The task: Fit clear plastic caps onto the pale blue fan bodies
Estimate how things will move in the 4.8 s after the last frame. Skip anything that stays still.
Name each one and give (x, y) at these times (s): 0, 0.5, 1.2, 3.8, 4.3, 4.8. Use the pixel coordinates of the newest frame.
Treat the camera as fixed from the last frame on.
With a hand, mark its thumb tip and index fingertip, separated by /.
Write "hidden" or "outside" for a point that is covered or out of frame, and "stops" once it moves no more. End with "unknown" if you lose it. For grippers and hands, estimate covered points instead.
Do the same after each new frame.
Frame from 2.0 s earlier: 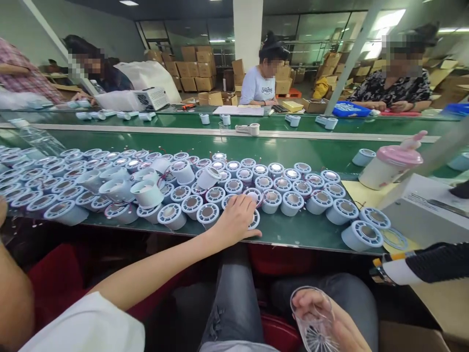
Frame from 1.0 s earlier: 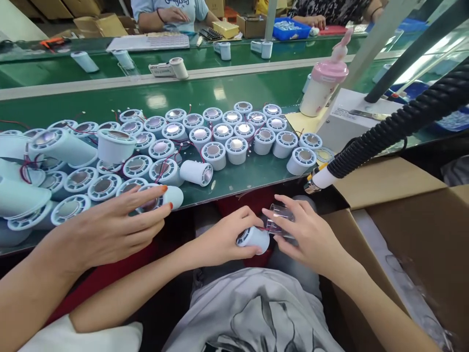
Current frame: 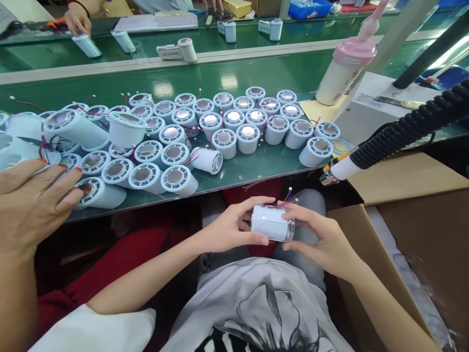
pale blue fan body: (269, 223) (270, 231) (269, 233) (217, 72) stops
pale blue fan body: (207, 160) (207, 160) (207, 160) (207, 160) (212, 168) (240, 212)
left hand: (273, 245)/(275, 202) (267, 263)/(281, 208) (263, 265)/(277, 210) (195, 151)/(187, 141) (208, 175)/(211, 166) (242, 189)/(250, 198)
right hand: (284, 244)/(281, 220) (286, 247)/(282, 218) (288, 217)/(278, 225) unknown

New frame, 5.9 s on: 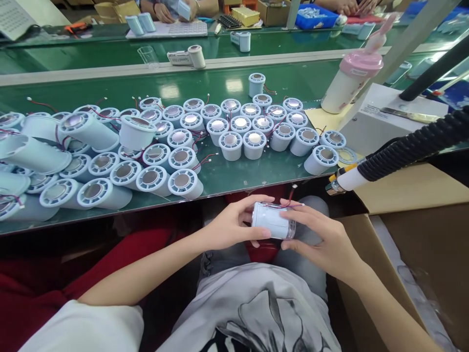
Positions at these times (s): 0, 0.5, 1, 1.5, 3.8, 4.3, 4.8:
pale blue fan body: (270, 221) (273, 230) (273, 233) (273, 234) (213, 81) stops
pale blue fan body: (185, 184) (185, 184) (185, 184) (185, 184) (185, 184) (184, 189) (212, 215)
clear plastic cap: (284, 223) (285, 231) (286, 235) (287, 237) hidden hidden hidden
left hand: (274, 237)/(275, 201) (269, 262)/(283, 207) (265, 265)/(285, 212) (262, 266)/(284, 212) (209, 121)/(190, 125) (193, 195)/(184, 175) (217, 213)/(216, 196)
right hand: (282, 243)/(280, 218) (287, 248)/(286, 219) (293, 229)/(286, 220) (292, 211)/(282, 231) unknown

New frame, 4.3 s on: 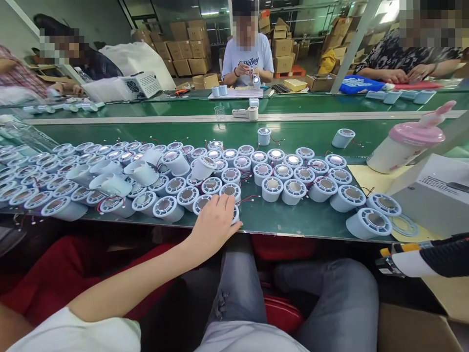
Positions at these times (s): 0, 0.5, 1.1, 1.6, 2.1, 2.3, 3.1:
pale blue fan body: (229, 215) (252, 248) (292, 276) (308, 283) (311, 287) (311, 289) (309, 294)
clear plastic cap: hidden hidden (328, 283) (324, 290) (328, 296) (328, 298) (329, 304)
left hand: (236, 222)/(233, 203) (258, 248)/(258, 231) (309, 298)/(308, 265) (309, 314)/(319, 265) (315, 324)/(323, 261) (313, 328)/(326, 265) (306, 328)/(327, 273)

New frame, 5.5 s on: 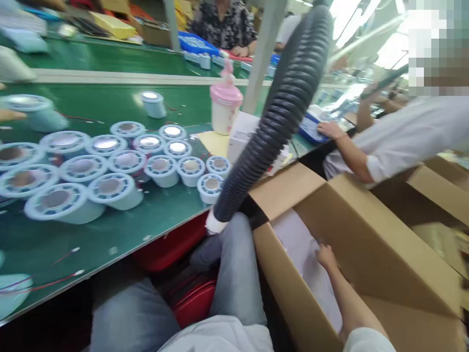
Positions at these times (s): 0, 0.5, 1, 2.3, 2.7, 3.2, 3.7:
clear plastic cap: hidden hidden (218, 326) (161, 345) outside outside outside

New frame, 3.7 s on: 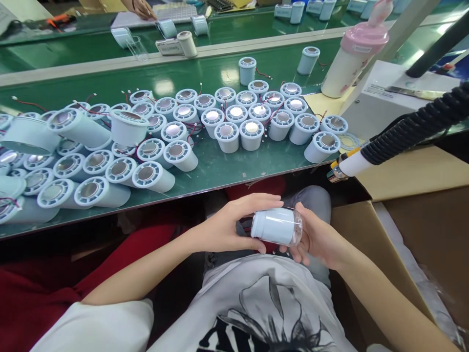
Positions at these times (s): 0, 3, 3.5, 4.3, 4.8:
pale blue fan body: (273, 226) (225, 72) stops
pale blue fan body: (180, 155) (224, 209) (256, 214) (268, 217) (297, 183)
clear plastic cap: hidden (299, 223) (278, 219) (283, 219) (307, 192)
left hand: (266, 256)/(286, 208) (226, 188)/(233, 195) (270, 230)/(267, 203) (270, 241)/(274, 194) (303, 191)/(299, 170)
right hand: (288, 199)/(280, 233) (289, 230)/(278, 209) (274, 225)/(276, 233) (285, 236)/(283, 213) (301, 203)/(312, 190)

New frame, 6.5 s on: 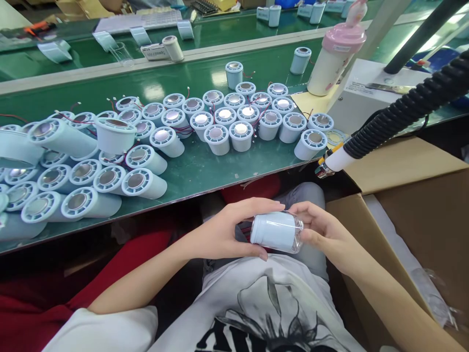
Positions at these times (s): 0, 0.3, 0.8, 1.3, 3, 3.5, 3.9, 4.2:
pale blue fan body: (273, 232) (274, 232) (274, 234) (273, 226) (216, 66) stops
pale blue fan body: (167, 142) (167, 142) (167, 142) (167, 142) (167, 142) (160, 147) (221, 192) (261, 219)
left hand: (267, 264)/(287, 210) (266, 265)/(287, 211) (265, 265)/(288, 213) (273, 251)/(280, 207) (215, 53)/(207, 67) (180, 150)/(168, 141) (213, 161)/(226, 182) (274, 215)/(275, 213)
right hand: (296, 231)/(288, 218) (297, 214)/(287, 225) (292, 205)/(282, 247) (299, 248)/(289, 203) unknown

